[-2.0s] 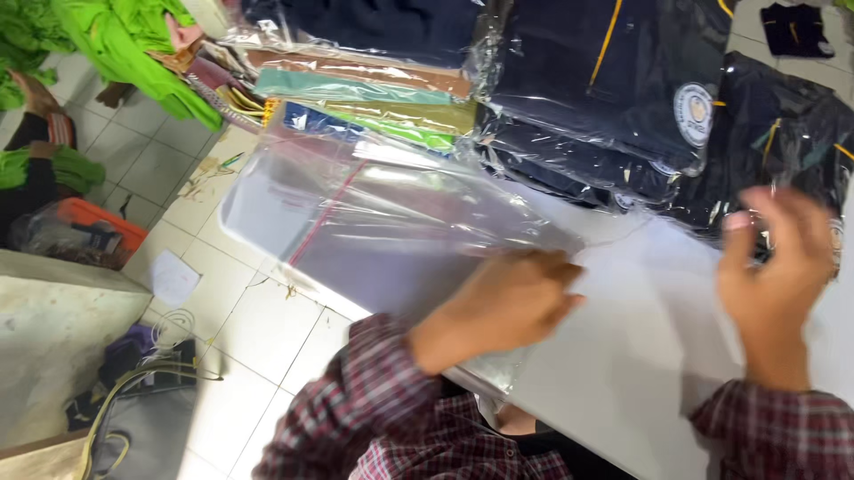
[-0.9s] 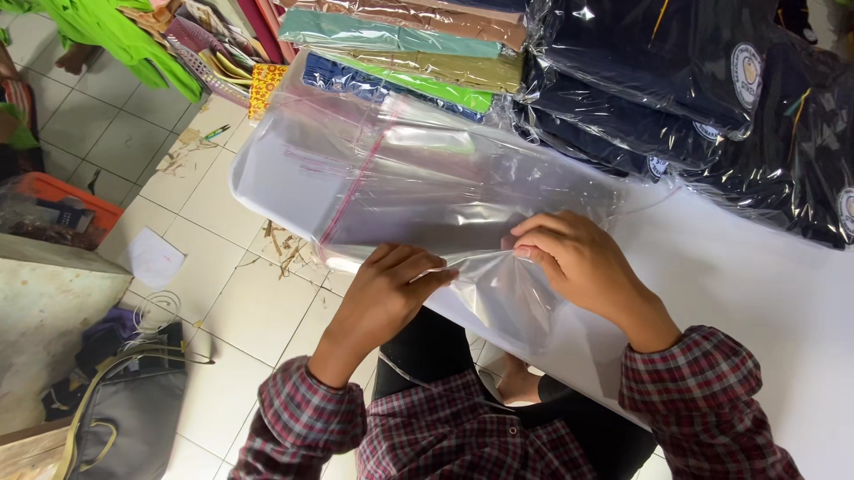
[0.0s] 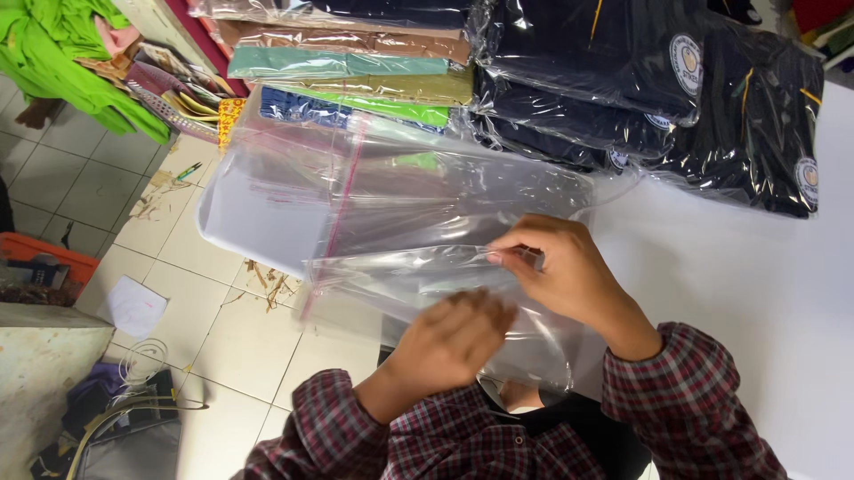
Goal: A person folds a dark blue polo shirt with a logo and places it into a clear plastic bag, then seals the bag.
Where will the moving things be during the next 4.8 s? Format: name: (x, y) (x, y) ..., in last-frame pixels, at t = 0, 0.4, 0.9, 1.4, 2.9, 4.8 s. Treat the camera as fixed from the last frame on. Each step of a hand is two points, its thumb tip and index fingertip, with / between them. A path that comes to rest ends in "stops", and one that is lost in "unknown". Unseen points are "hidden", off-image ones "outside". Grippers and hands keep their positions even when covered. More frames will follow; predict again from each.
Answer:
clear plastic bag: (447, 247) (453, 221) (669, 268) (702, 296) (711, 269) (723, 296)
left hand: (507, 329)/(514, 319) (499, 304)/(492, 272) (538, 274)/(522, 222) (671, 246)/(725, 192) (404, 205)/(395, 199) (553, 267)/(618, 249)
right hand: (491, 261)/(489, 258) (569, 199)/(558, 205) outside outside outside outside

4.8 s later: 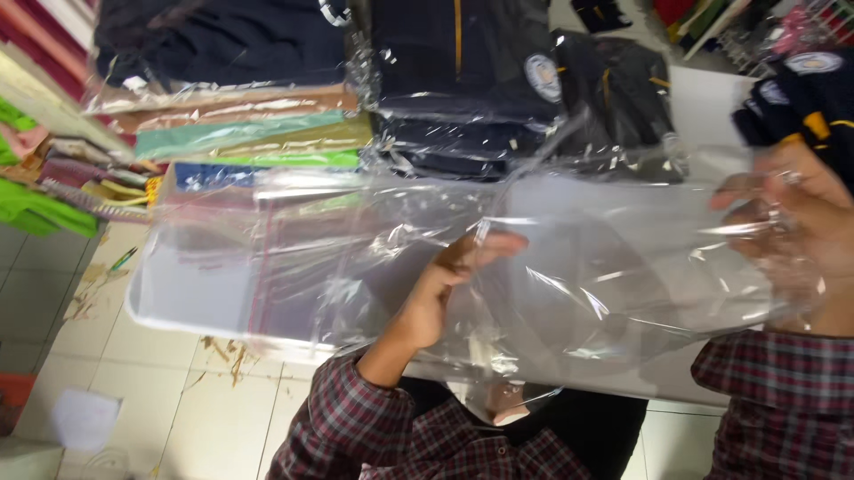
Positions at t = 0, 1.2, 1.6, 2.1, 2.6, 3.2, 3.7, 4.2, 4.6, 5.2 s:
clear plastic bag: (614, 267) (716, 232) (697, 218) (695, 212) (690, 217) (688, 206) (706, 187) (671, 126) (630, 104) (599, 99)
left hand: (465, 273)/(518, 246) (699, 175)/(682, 173) (675, 169)/(671, 165) (657, 174)/(681, 123) (691, 169)/(673, 175) (669, 181)/(640, 140) (662, 223)/(649, 189) (694, 189)/(682, 129) (639, 119)/(650, 107) (556, 76)/(608, 57)
right hand: (778, 192)/(766, 187) (706, 196)/(742, 169) (722, 184)/(723, 177) (740, 198)/(743, 175) (679, 195)/(701, 178) (720, 185)/(729, 185) (770, 194)/(781, 216) (678, 194)/(689, 188) (668, 200)/(649, 195) (656, 203)/(652, 172)

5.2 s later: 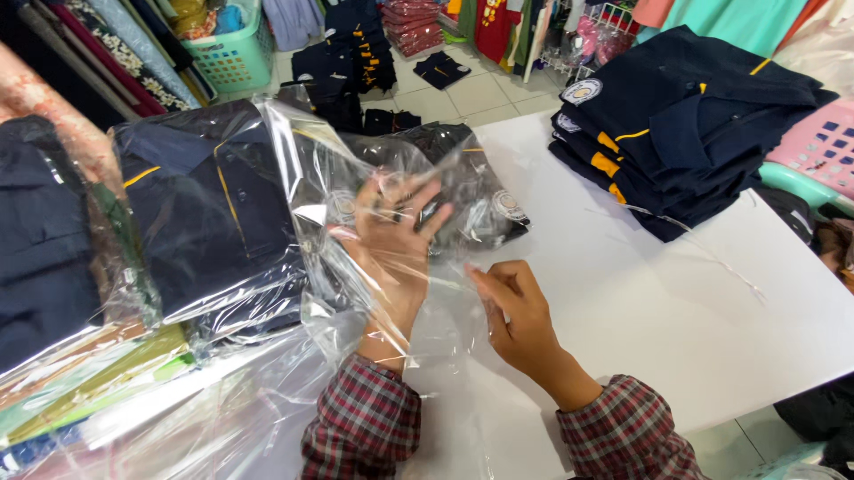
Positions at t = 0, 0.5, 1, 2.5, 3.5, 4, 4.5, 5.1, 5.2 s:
clear plastic bag: (387, 233) (377, 246) (395, 254) (487, 279) (495, 274) (580, 276) stops
folded navy polo shirt set with logo: (691, 100) (691, 100) (691, 100) (691, 100) (691, 100) (691, 100) (693, 93) (685, 129) (671, 158)
left hand: (331, 237)/(378, 194) (430, 212)/(414, 188) (426, 211)/(399, 173) (518, 259)/(487, 207) (471, 257)/(468, 224) (516, 310)/(491, 292) (606, 375)/(609, 427) (583, 141)/(647, 161) (594, 128)/(645, 145)
right hand: (490, 297)/(468, 275) (483, 345)/(448, 325) (490, 392)/(475, 316) (616, 229)/(603, 240) (620, 242)/(634, 248) (607, 168)/(650, 112) (650, 127)/(669, 122) (734, 182)/(732, 152) (758, 211)/(737, 185)

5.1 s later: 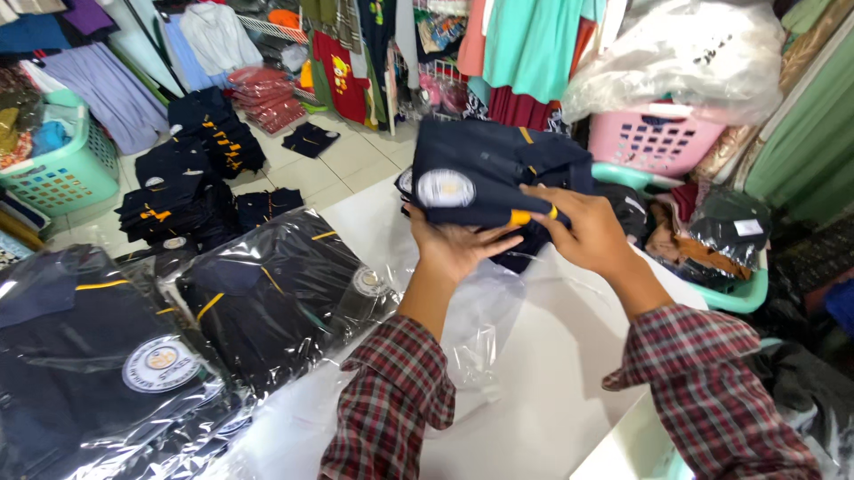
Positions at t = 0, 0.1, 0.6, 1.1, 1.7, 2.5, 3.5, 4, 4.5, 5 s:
folded navy polo shirt set with logo: (496, 173) (494, 201) (514, 242) (516, 310) (473, 404) (455, 389) (474, 384) (479, 383) (479, 380) (474, 404)
left hand: (412, 206)/(475, 208) (417, 193)/(468, 195) (412, 234)/(451, 204) (387, 262)/(441, 256) (444, 404)/(411, 373) (467, 433)/(381, 366) (417, 429)/(434, 366) (379, 428)/(393, 350) (406, 400)/(421, 352) outside/(410, 335)
right hand: (534, 220)/(523, 195) (557, 242)/(535, 223) (582, 304)/(550, 292) (568, 335)/(574, 308) (517, 402)/(517, 369) (465, 410)/(483, 379) (426, 387)/(475, 332) (430, 407)/(482, 335) (457, 393)/(492, 344) (459, 411)/(475, 354)

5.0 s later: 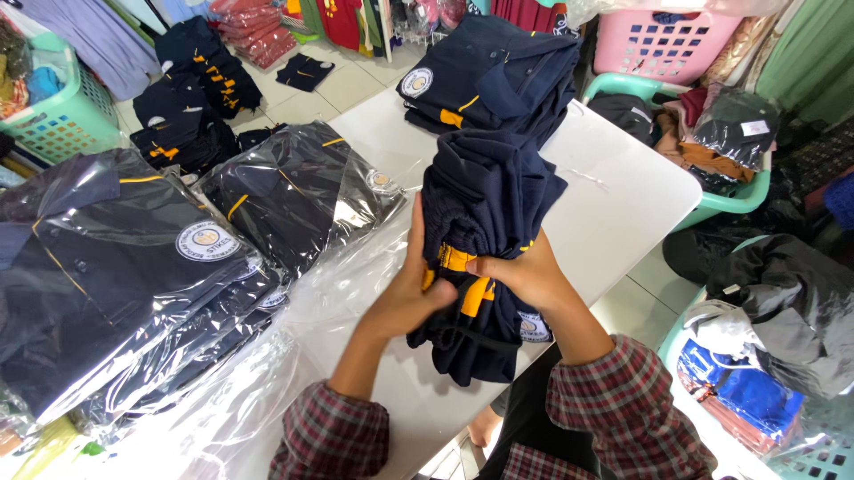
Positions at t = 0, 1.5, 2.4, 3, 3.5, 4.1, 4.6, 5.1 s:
clear plastic bag: (360, 267) (407, 244) (393, 231) (431, 247) (438, 209) (400, 213) (399, 201) (408, 189)
folded navy polo shirt set with logo: (483, 253) (621, 255) (633, 273) (639, 269) (591, 324) (531, 309) (533, 283) (532, 291)
left hand: (474, 294)/(425, 198) (439, 259)/(447, 271) (322, 254)/(335, 249) (410, 290)/(415, 282) (456, 231)/(452, 219) (440, 232)/(448, 218) (415, 223)/(425, 204) (437, 246)/(452, 219)
right hand: (470, 268)/(484, 224) (612, 283)/(619, 225) (631, 288)/(631, 240) (632, 287)/(641, 237) (623, 381)/(583, 321) (546, 353)/(527, 299) (539, 323)/(531, 285) (517, 317)/(523, 286)

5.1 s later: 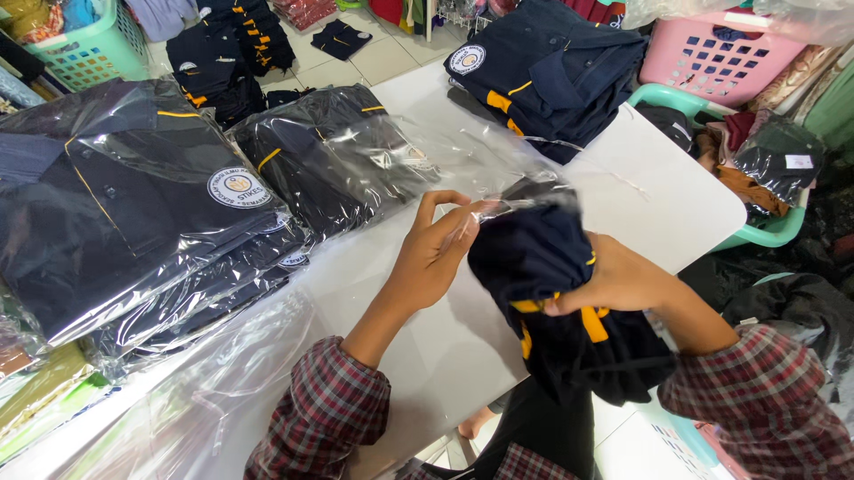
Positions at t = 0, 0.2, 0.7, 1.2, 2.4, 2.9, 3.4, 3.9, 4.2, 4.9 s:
clear plastic bag: (460, 167) (455, 175) (475, 165) (492, 171) (472, 180) (518, 175) (538, 174) (551, 180) (526, 195) (533, 198)
folded navy polo shirt set with logo: (560, 293) (562, 282) (536, 304) (522, 267) (478, 268) (513, 246) (517, 233) (537, 215) (525, 208) (528, 192)
left hand: (476, 232)/(495, 206) (485, 236)/(499, 203) (505, 261)/(529, 235) (504, 266)/(519, 245) (426, 230)/(448, 220) (488, 277)/(433, 182) (491, 287)/(504, 273) (490, 304)/(497, 281) (459, 273)/(468, 242) (494, 314)/(501, 308)
right hand: (543, 318)/(551, 287) (533, 295)/(535, 273) (495, 312)/(528, 291) (504, 268)/(518, 248) (461, 294)/(505, 228) (488, 256)/(533, 207) (496, 248)/(546, 214) (519, 213)/(553, 203) (510, 213)/(548, 198) (509, 198)/(561, 160)

